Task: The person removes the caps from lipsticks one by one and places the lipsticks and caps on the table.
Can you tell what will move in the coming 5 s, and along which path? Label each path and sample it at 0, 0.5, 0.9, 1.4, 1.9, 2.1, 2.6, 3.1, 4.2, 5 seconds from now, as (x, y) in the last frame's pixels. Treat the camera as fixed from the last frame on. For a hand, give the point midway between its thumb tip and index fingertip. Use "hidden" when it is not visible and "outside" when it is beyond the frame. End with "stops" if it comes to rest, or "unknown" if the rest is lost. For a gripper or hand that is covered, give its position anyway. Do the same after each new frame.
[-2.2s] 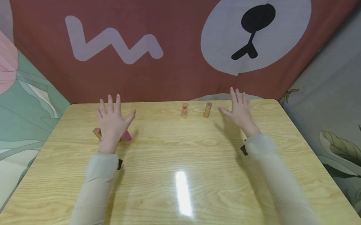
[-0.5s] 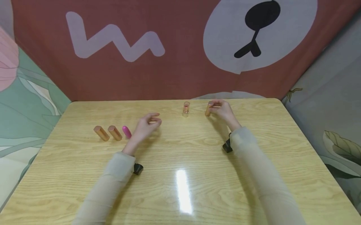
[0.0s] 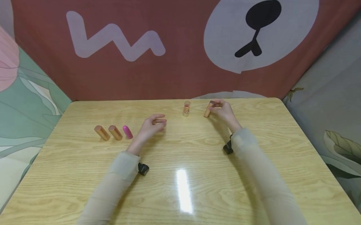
square gold lipstick body: (206, 114) (203, 117) (192, 121) (185, 124) (183, 127) (183, 127) (183, 126) (179, 127) (171, 119) (167, 119)
square gold lipstick cap: (210, 107) (207, 108) (198, 111) (188, 116) (187, 116) (187, 116) (187, 115) (185, 113) (202, 106) (212, 107)
left hand: (167, 119) (173, 119) (181, 122) (187, 124) (187, 122) (187, 122) (188, 121) (184, 121) (174, 116) (170, 113)
right hand: (212, 105) (209, 108) (200, 111) (189, 115) (189, 115) (188, 115) (188, 114) (186, 111) (204, 103) (214, 105)

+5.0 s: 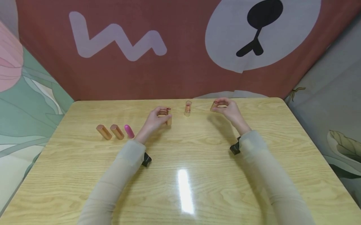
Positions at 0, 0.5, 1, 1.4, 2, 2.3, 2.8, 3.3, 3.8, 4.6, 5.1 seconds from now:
square gold lipstick cap: (214, 107) (220, 109) (222, 113) (223, 114) stops
right hand: (216, 105) (221, 108) (224, 110) (225, 111) (226, 113) (226, 113) (226, 113) (223, 104) (206, 100) (192, 105) (190, 105)

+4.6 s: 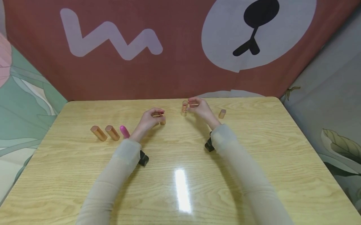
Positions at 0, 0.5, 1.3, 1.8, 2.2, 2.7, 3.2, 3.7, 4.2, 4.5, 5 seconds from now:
round shiny rose-gold lipstick body: (184, 112) (184, 112) (183, 114) (186, 113) (188, 113) (187, 115) (181, 119) (182, 121) stops
translucent peach lipstick cap: (185, 105) (185, 105) (186, 106) (190, 104) (194, 105) (193, 105) (185, 107) stops
left hand: (166, 115) (166, 115) (166, 114) (163, 104) (170, 105) (182, 115) stops
right hand: (189, 104) (187, 105) (188, 105) (193, 104) (197, 102) (196, 103) (189, 106) stops

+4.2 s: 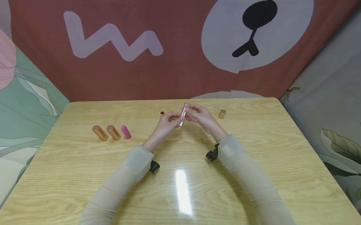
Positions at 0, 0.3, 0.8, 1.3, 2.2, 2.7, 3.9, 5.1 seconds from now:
translucent peach lipstick cap: (185, 109) (185, 109) (185, 109) (184, 109) (187, 107) (191, 107) (204, 112) (213, 121)
left hand: (184, 116) (184, 116) (185, 116) (184, 116) (184, 119) (182, 120) (180, 119) (179, 123)
right hand: (187, 108) (187, 109) (188, 107) (186, 107) (190, 106) (195, 104) (205, 109) (216, 116)

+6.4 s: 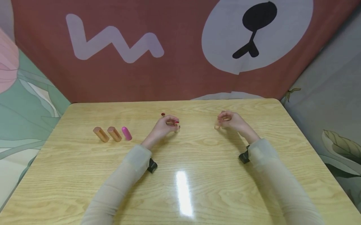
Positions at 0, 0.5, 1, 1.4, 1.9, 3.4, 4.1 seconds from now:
left hand: (180, 124) (176, 122) (170, 123) (159, 121) (144, 118) (128, 125) (128, 129)

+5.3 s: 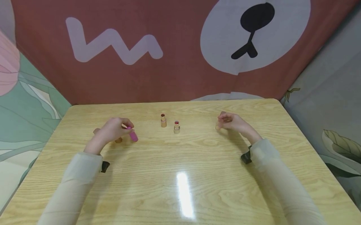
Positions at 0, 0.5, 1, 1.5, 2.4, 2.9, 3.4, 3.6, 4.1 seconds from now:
bright pink lipstick: (133, 134) (141, 128) (154, 125) (166, 128) (173, 121) (172, 118) stops
left hand: (134, 130) (139, 122) (151, 117) (165, 117) (175, 117) (175, 114) stops
right hand: (221, 121) (219, 109) (196, 116) (178, 128) (177, 126) (177, 123) stops

